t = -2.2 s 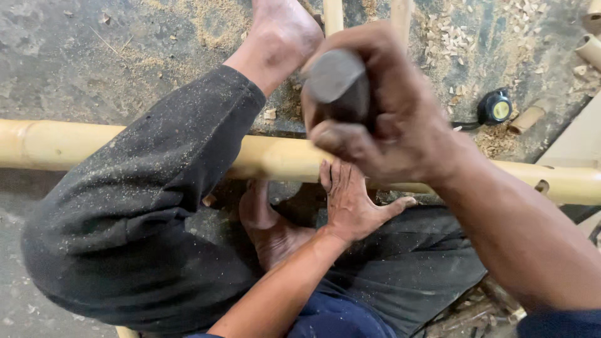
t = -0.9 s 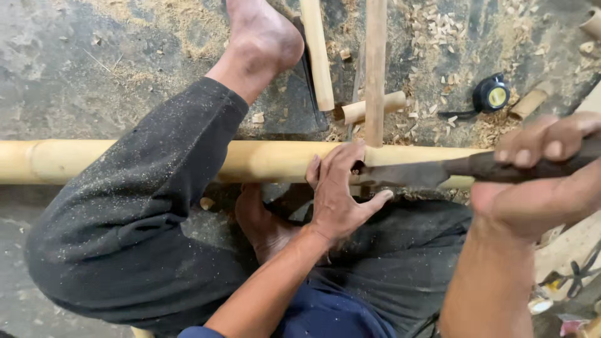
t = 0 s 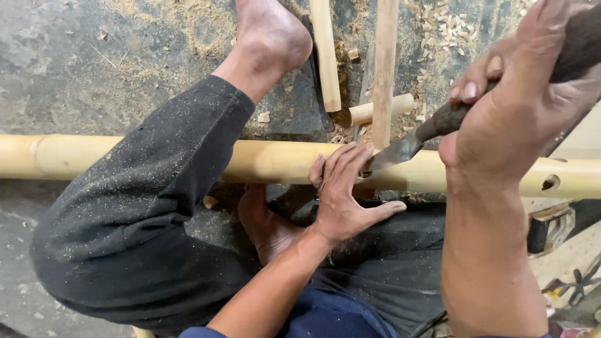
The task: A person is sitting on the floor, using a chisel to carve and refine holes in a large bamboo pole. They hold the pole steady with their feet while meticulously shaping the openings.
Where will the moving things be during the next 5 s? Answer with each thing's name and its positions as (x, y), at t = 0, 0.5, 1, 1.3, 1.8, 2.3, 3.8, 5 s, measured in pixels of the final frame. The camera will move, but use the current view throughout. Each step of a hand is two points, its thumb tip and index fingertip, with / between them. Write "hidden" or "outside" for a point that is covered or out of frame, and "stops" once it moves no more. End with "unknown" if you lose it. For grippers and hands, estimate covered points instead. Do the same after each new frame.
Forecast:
carving knife with long dark wooden handle: (449, 118) (430, 129) (390, 146) (397, 161) (386, 116) (400, 152) (518, 294) (433, 242)
left hand: (404, 211)/(373, 155) (405, 208)/(373, 161) (395, 210)/(368, 168) (390, 205)/(367, 170) (395, 193)/(370, 162) (391, 203)/(374, 161) (447, 134)/(457, 125) (367, 203)/(343, 155)
right hand: (540, 13)/(508, 69) (485, 62)/(480, 85) (360, 158)/(371, 155) (344, 163)/(352, 162) (346, 78)/(356, 65) (372, 149)/(370, 120) outside/(529, 294) (449, 283)/(425, 230)

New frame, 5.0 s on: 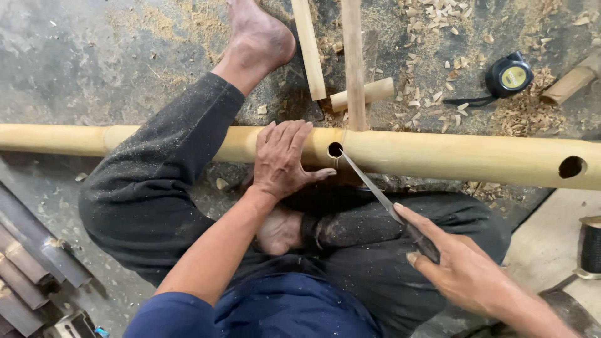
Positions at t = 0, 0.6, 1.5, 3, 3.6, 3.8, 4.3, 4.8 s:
carving knife with long dark wooden handle: (402, 218) (374, 224) (364, 232) (454, 198) (387, 83) (312, 63) (266, 81) (232, 92)
left hand: (336, 177)/(310, 129) (333, 165)/(307, 129) (329, 169)/(304, 128) (341, 200)/(316, 129) (362, 183)/(338, 130) (361, 171)/(331, 149) (356, 166)/(326, 153) (343, 156)/(327, 142)
right hand: (415, 261)/(396, 206) (372, 255)/(363, 195) (356, 268)/(347, 212) (490, 233)/(502, 195) outside/(449, 48) (314, 50)/(328, 68) (262, 70)/(261, 75) (206, 100)/(220, 97)

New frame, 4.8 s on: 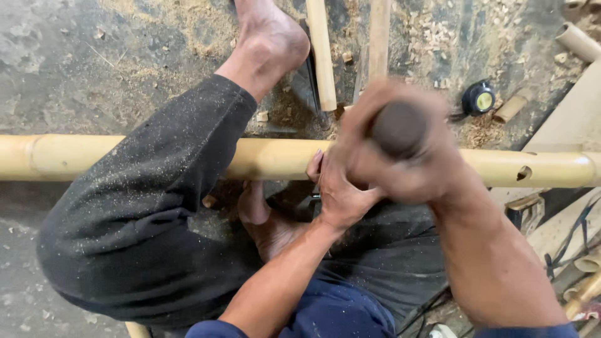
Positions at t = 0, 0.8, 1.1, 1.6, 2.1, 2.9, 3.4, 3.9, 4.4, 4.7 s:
carving knife with long dark wooden handle: (387, 146) (407, 128) (427, 127) (451, 126) (411, 116) (431, 226) (438, 265) (355, 260) (369, 251) (388, 252)
left hand: (389, 180)/(366, 164) (388, 192)/(370, 158) (382, 188)/(376, 163) (395, 198)/(369, 152) (399, 202)/(367, 155) (352, 195)/(354, 175) (348, 192)/(341, 151) (355, 195)/(323, 160) (359, 186)/(323, 163) (359, 188)/(322, 163)
right hand: (344, 151)/(355, 146) (431, 76)/(447, 65) (466, 45)/(482, 44) (567, 74)/(527, 100) (440, 37)/(446, 53) unknown

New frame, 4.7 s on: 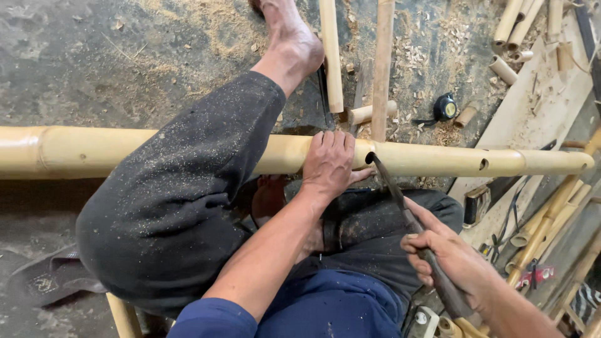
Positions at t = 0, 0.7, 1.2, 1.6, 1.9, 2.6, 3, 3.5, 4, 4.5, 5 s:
carving knife with long dark wooden handle: (413, 225) (406, 222) (395, 240) (399, 239) (416, 225) (411, 239) (429, 223) (445, 216) (439, 212) (422, 222) (437, 212)
left hand: (376, 176)/(346, 153) (370, 176)/(352, 142) (380, 180)/(357, 144) (383, 182)/(356, 145) (386, 170)/(356, 149) (380, 181)/(361, 143) (390, 167)/(362, 149) (393, 164)/(364, 147) (392, 180)/(363, 144) (386, 181)/(368, 141) (390, 179)/(368, 142)
right hand: (412, 245)/(405, 204) (402, 251)/(390, 206) (389, 260)/(393, 209) (399, 257)/(399, 213) (412, 249)/(399, 199) (422, 258)/(408, 230) (431, 250)/(408, 201) (447, 239)/(419, 196) (455, 240)/(420, 202) (426, 245)/(406, 195) (458, 241)/(420, 202)

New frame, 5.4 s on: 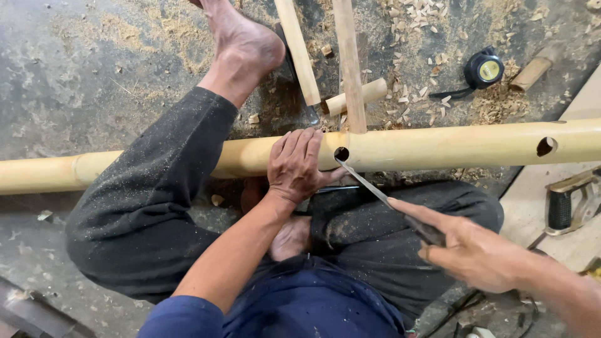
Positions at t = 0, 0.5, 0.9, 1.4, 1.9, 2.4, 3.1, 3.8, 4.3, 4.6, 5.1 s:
carving knife with long dark wooden handle: (411, 219) (392, 239) (374, 230) (352, 225) (337, 211) (350, 247) (405, 223) (353, 214) (445, 201) (456, 125) (414, 96)
left hand: (352, 172)/(321, 140) (346, 172)/(322, 139) (342, 175)/(321, 138) (333, 166)/(319, 137) (327, 167)/(316, 138) (347, 175)/(317, 143) (351, 166)/(320, 140) (345, 186)/(325, 137) (354, 217)/(329, 140) (367, 197)/(336, 137) (377, 184)/(341, 145)
right hand: (422, 256)/(388, 205) (401, 273)/(372, 217) (371, 260)/(362, 199) (342, 254)/(350, 195) (330, 226)/(340, 182) (339, 277)/(357, 216) (398, 257)/(376, 196) (351, 230)/(354, 214) (484, 234)/(483, 203) (567, 98)/(552, 94) (491, 9)/(478, 51)

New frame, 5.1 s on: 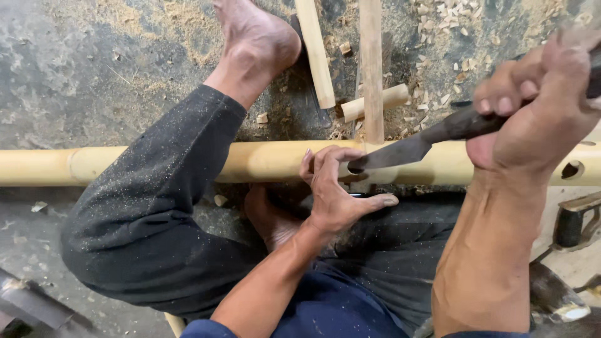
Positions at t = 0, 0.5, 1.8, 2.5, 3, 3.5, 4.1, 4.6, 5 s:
carving knife with long dark wooden handle: (455, 127) (419, 116) (320, 172) (581, 248) (436, 255) (408, 258) (395, 250) (356, 265) (375, 270)
left hand: (396, 206)/(360, 160) (392, 209)/(365, 158) (385, 203)/(351, 166) (355, 195)/(352, 171) (366, 196)/(332, 155) (362, 191)/(335, 151) (353, 187)/(333, 150) (343, 186)/(332, 149) (348, 200)/(329, 154)
right hand: (567, 42)/(539, 85) (514, 1)/(486, 69) (305, 169)/(318, 159) (480, 289)/(546, 245) (440, 292)/(419, 231) (410, 288)/(392, 219) (386, 281)/(383, 218) (346, 296)/(361, 222) (362, 303)/(381, 237)

